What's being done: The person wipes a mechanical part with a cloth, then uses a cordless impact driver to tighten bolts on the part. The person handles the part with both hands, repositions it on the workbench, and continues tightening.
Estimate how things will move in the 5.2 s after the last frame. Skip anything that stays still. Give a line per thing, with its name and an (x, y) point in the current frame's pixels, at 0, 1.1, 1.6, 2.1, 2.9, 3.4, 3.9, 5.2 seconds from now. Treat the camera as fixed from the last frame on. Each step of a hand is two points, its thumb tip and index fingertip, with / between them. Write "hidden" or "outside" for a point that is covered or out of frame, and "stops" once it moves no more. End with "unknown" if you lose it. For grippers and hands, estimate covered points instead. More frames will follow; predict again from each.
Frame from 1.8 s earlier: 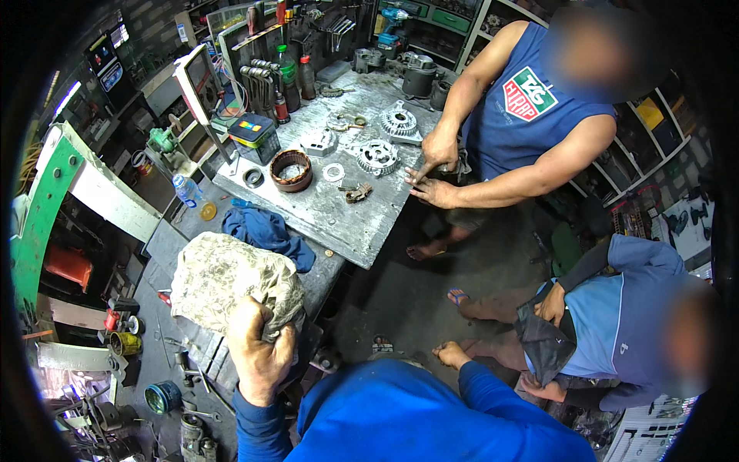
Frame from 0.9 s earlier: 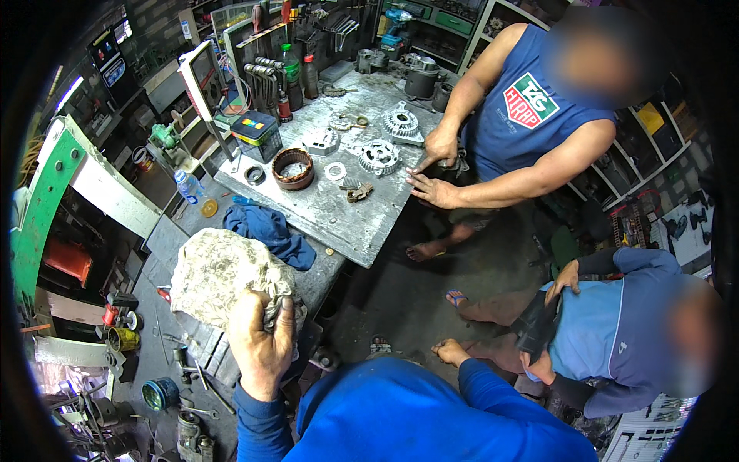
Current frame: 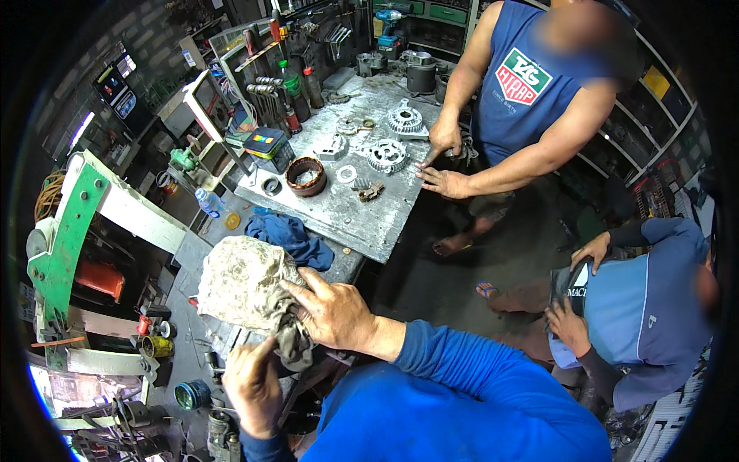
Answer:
dirty off-white cloth: (252, 289) (261, 285) (258, 327) (271, 300) (269, 297) (261, 321) (282, 280) (252, 293)
left hand: (267, 360)/(269, 342) (315, 335)/(287, 278) (276, 379)/(250, 325) (261, 319)/(274, 302) (348, 362)/(323, 310) (316, 367)/(301, 334) (334, 388)/(258, 316) (278, 345)/(245, 316)
right hand: (294, 313)/(284, 279) (337, 328)/(328, 290) (316, 368)/(277, 338) (294, 354)/(292, 338) (302, 313)/(308, 286) (314, 352)/(275, 318) (323, 292)/(314, 253) (268, 329)/(251, 290)

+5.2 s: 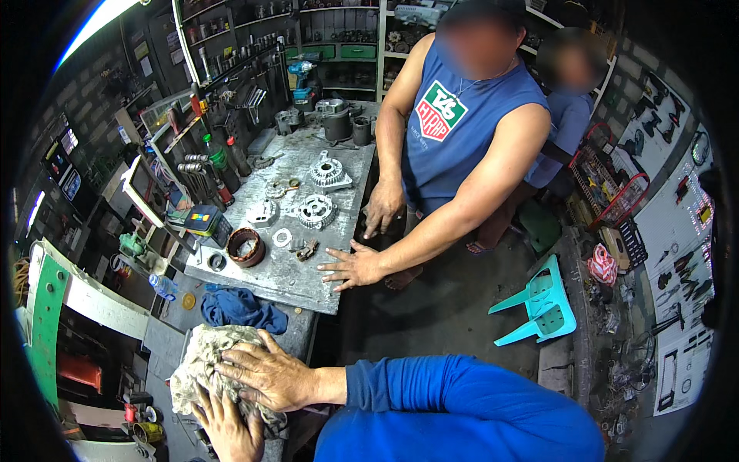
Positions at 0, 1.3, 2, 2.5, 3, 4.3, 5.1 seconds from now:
left hand: (256, 411)/(219, 390) (229, 374)/(217, 350) (239, 378)/(206, 353) (199, 428)/(174, 403) (232, 369)/(215, 345) (229, 370)/(211, 346) (209, 404)/(189, 378)
right hand: (242, 397)/(218, 365) (283, 400)/(248, 380) (272, 429)/(226, 363) (256, 415)/(233, 373) (304, 414)/(282, 388) (289, 417)/(262, 384) (241, 412)/(214, 376)

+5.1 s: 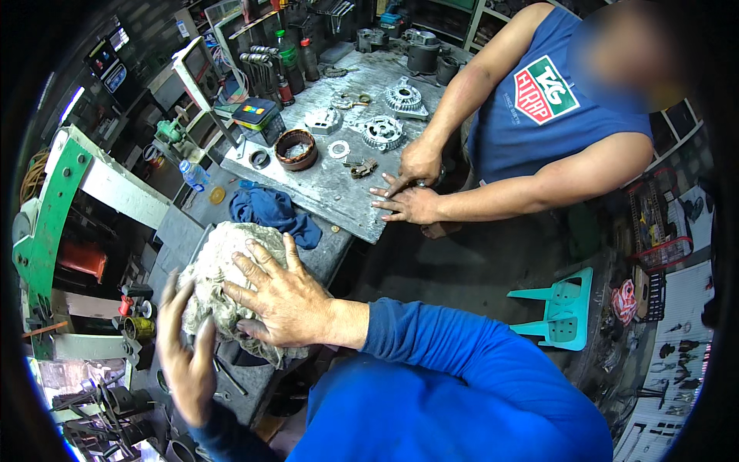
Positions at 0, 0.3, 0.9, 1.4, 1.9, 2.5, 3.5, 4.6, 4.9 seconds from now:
dirty off-white cloth: (231, 277) (229, 273) (240, 279) (244, 278) (248, 284) (241, 274) (106, 330) (183, 244) (183, 244)
left hand: (213, 315)/(197, 280) (262, 284)/(244, 249) (249, 301)/(236, 270) (223, 355)/(234, 308) (254, 417)/(257, 346) (249, 287)/(234, 251) (80, 349)/(72, 327) (135, 444)/(150, 444) (168, 453)/(161, 457)
right hand: (245, 329)/(226, 281) (267, 329)/(257, 293) (294, 322)/(268, 301) (249, 349)/(218, 312) (239, 339)/(234, 314) (263, 329)/(246, 288) (460, 335)/(465, 340) (412, 305)/(416, 307) (384, 303)/(384, 302)

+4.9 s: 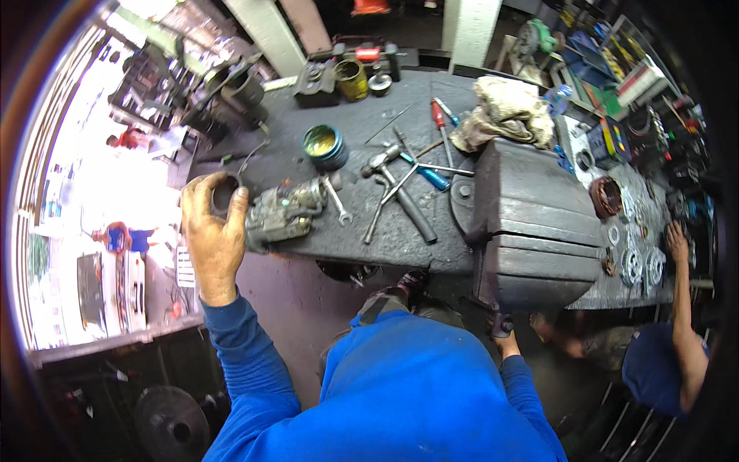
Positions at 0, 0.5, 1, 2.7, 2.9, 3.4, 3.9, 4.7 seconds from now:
silver starter motor: (284, 213) (284, 213) (284, 213) (315, 229) (312, 221) (310, 209) stops
left hand: (240, 193)/(223, 184) (268, 285)/(251, 280) (283, 261)/(296, 261) (297, 238)/(319, 224) (304, 229)/(328, 220) (302, 254)/(315, 234) (349, 283)/(359, 270) (597, 340)/(617, 335)
right hand: (489, 320)/(487, 319) (467, 338)/(468, 339) (417, 312)/(424, 311) (414, 348)/(415, 349) (387, 378)/(386, 381) (400, 355)/(398, 359) (412, 365)/(415, 367) (478, 383)/(477, 386)

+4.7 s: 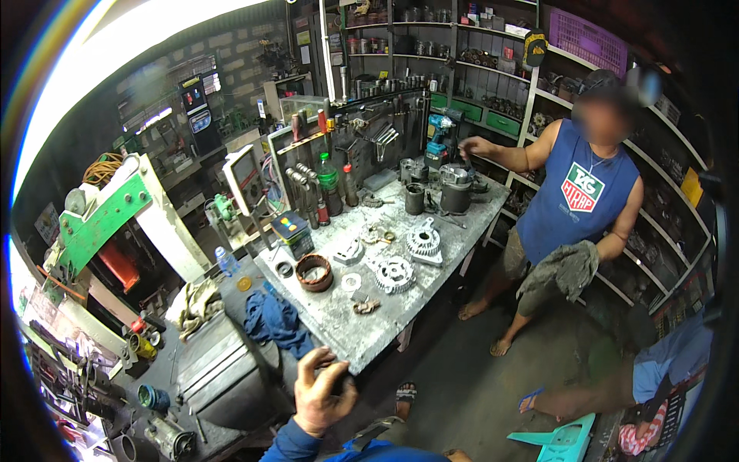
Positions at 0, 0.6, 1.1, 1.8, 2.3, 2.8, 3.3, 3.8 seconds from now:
left hand: (347, 380)/(345, 363) (404, 273)/(403, 256) (372, 326)/(360, 316) (348, 322)/(338, 312) (408, 317)/(394, 311) (417, 263)/(405, 259) (426, 208)/(424, 215) (399, 275)/(385, 285)
right hand: (441, 454)/(448, 454) (452, 261)/(449, 256) (380, 154)/(377, 153) (449, 150)/(449, 152) (423, 214)/(423, 210) (411, 199)/(412, 199) (451, 122)/(449, 118) (441, 137)/(439, 134)

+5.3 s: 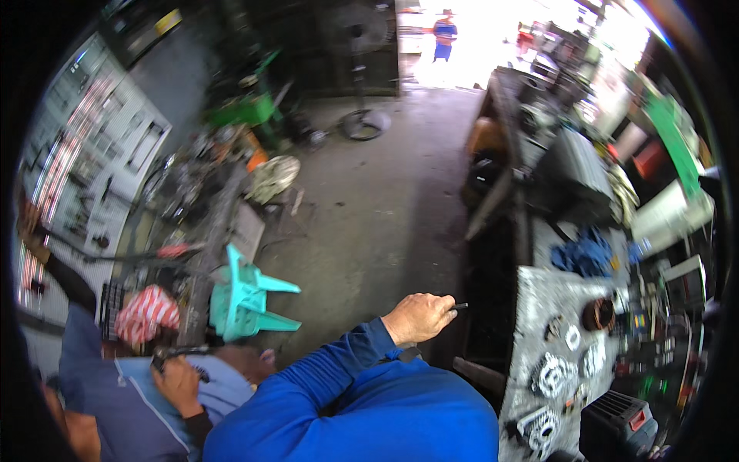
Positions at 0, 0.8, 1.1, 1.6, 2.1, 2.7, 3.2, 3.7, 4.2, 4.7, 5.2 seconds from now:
dark grey-teal cordless impact driver: (618, 425) (457, 177) (446, 137) (448, 101) (487, 98) (492, 123) (468, 124) (476, 142) (480, 138) (481, 143) (482, 145)
thin dark screwdriver bit: (458, 306) (343, 149) (359, 115) (401, 77) (472, 66) (508, 94) (516, 118) (518, 125) (517, 125) (516, 132) (520, 133)
left hand: (453, 313)/(443, 312) (336, 153)/(344, 151) (355, 115)/(360, 117) (402, 78)/(402, 80) (469, 64)/(471, 67) (511, 93)/(513, 97) (517, 120)/(510, 120) (518, 127)/(513, 129) (519, 127)/(514, 130) (517, 132)/(513, 136) (519, 131)/(517, 137)
right hand: (651, 434)/(659, 412) (426, 196)/(431, 176) (423, 147)/(426, 129) (442, 105)/(446, 98) (469, 94)/(485, 94) (477, 117)/(496, 127) (461, 118)/(471, 132) (472, 129)/(480, 141) (475, 128)/(484, 137) (477, 133)/(485, 140) (479, 137)/(488, 147)

